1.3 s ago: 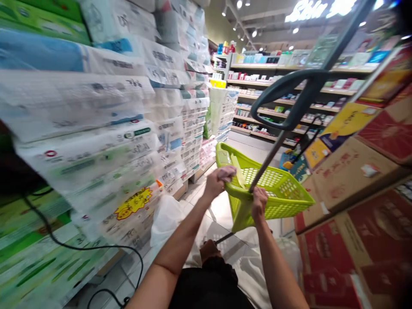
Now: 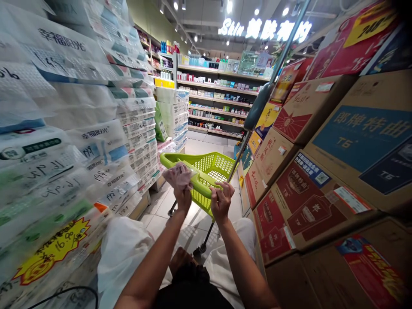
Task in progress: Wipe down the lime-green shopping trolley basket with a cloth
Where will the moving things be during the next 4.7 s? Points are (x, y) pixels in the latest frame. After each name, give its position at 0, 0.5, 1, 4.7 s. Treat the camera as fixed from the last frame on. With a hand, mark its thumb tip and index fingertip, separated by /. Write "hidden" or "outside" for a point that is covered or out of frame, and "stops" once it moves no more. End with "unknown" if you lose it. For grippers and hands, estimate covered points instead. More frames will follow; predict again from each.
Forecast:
pale pink cloth: (180, 175) (191, 165) (197, 164) (179, 178)
left hand: (187, 182)/(182, 171) (191, 173)/(194, 168) (195, 167)/(196, 166) (180, 180)/(176, 177)
right hand: (215, 190)/(209, 193) (220, 187)/(215, 190) (217, 181)/(217, 189) (215, 181)/(209, 178)

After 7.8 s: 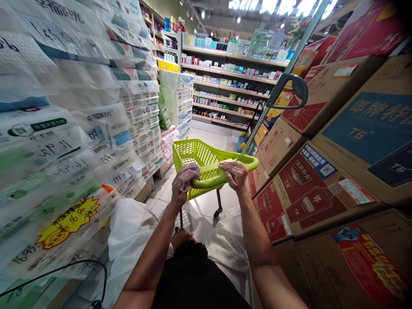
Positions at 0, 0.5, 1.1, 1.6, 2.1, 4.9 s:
lime-green shopping trolley: (206, 168) (203, 171) (200, 170) (198, 170) (196, 170) (190, 169)
pale pink cloth: (189, 174) (203, 177) (189, 173) (192, 173) (199, 189) hidden
left hand: (189, 181)/(190, 177) (200, 181)/(204, 176) (193, 181)/(196, 172) (198, 181)/(198, 172) (206, 196)/(202, 185) unknown
right hand: (226, 172)/(218, 168) (225, 174)/(221, 176) (232, 175)/(234, 184) (230, 175)/(233, 185) (230, 174)/(232, 184) (211, 176)/(213, 182)

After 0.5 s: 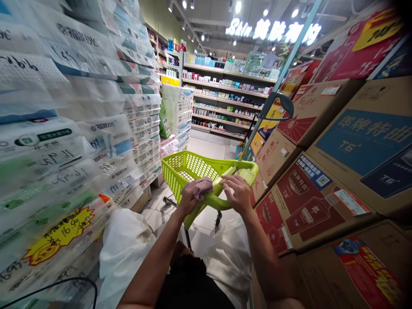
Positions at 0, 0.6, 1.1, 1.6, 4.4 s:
lime-green shopping trolley: (203, 180) (200, 180) (198, 180) (196, 179) (190, 179)
pale pink cloth: (203, 186) (188, 182) (191, 182) (199, 199) hidden
left hand: (200, 191)/(204, 186) (193, 191)/(196, 182) (197, 191)/(198, 181) (206, 207)/(201, 195) unknown
right hand: (224, 184)/(220, 186) (232, 184)/(234, 194) (230, 185)/(233, 195) (229, 184)/(232, 194) (210, 185)/(213, 192)

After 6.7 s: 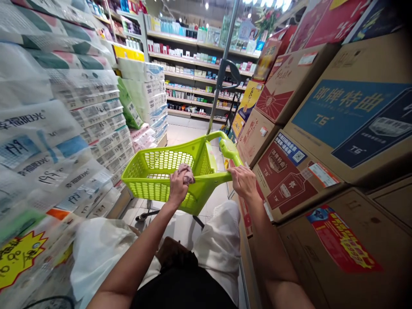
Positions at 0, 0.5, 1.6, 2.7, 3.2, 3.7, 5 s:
pale pink cloth: (186, 173) (212, 174) (184, 178) (134, 190) (131, 189) (144, 186) (164, 191)
left hand: (187, 184)/(193, 172) (202, 186)/(213, 173) (182, 189)/(189, 175) (136, 198)/(137, 186) (139, 193)/(135, 186) (156, 192)/(146, 181) (170, 194)/(168, 190)
right hand: (231, 170)/(227, 174) (240, 167)/(229, 167) (220, 170)/(212, 168) (185, 177)/(187, 180) (188, 175)/(188, 176) (195, 171)/(196, 175) (212, 170)/(213, 175)

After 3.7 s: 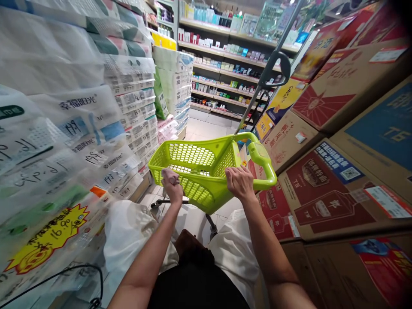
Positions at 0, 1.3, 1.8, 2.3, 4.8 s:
lime-green shopping trolley: (201, 172) (205, 170) (204, 169) (205, 169) (207, 164)
pale pink cloth: (169, 176) (188, 184) (180, 177) (172, 168) hidden
left hand: (179, 184)/(171, 172) (193, 188)/(192, 183) unknown
right hand: (226, 170)/(224, 174) (244, 172)/(242, 177) (244, 171)/(241, 176) (242, 174)/(242, 179) (262, 153)/(261, 149)

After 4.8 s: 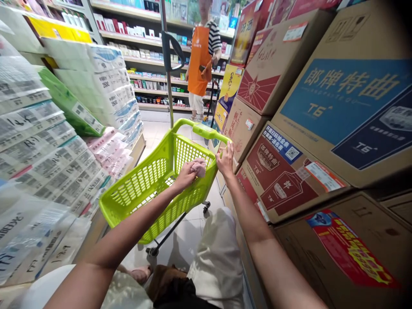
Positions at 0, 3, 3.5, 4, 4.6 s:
lime-green shopping trolley: (164, 185) (158, 189) (157, 190) (156, 192) (162, 195)
pale pink cloth: hidden (180, 159) (189, 163) (179, 155) (167, 144)
right hand: (219, 155)/(218, 150) (212, 160)/(211, 159) stops

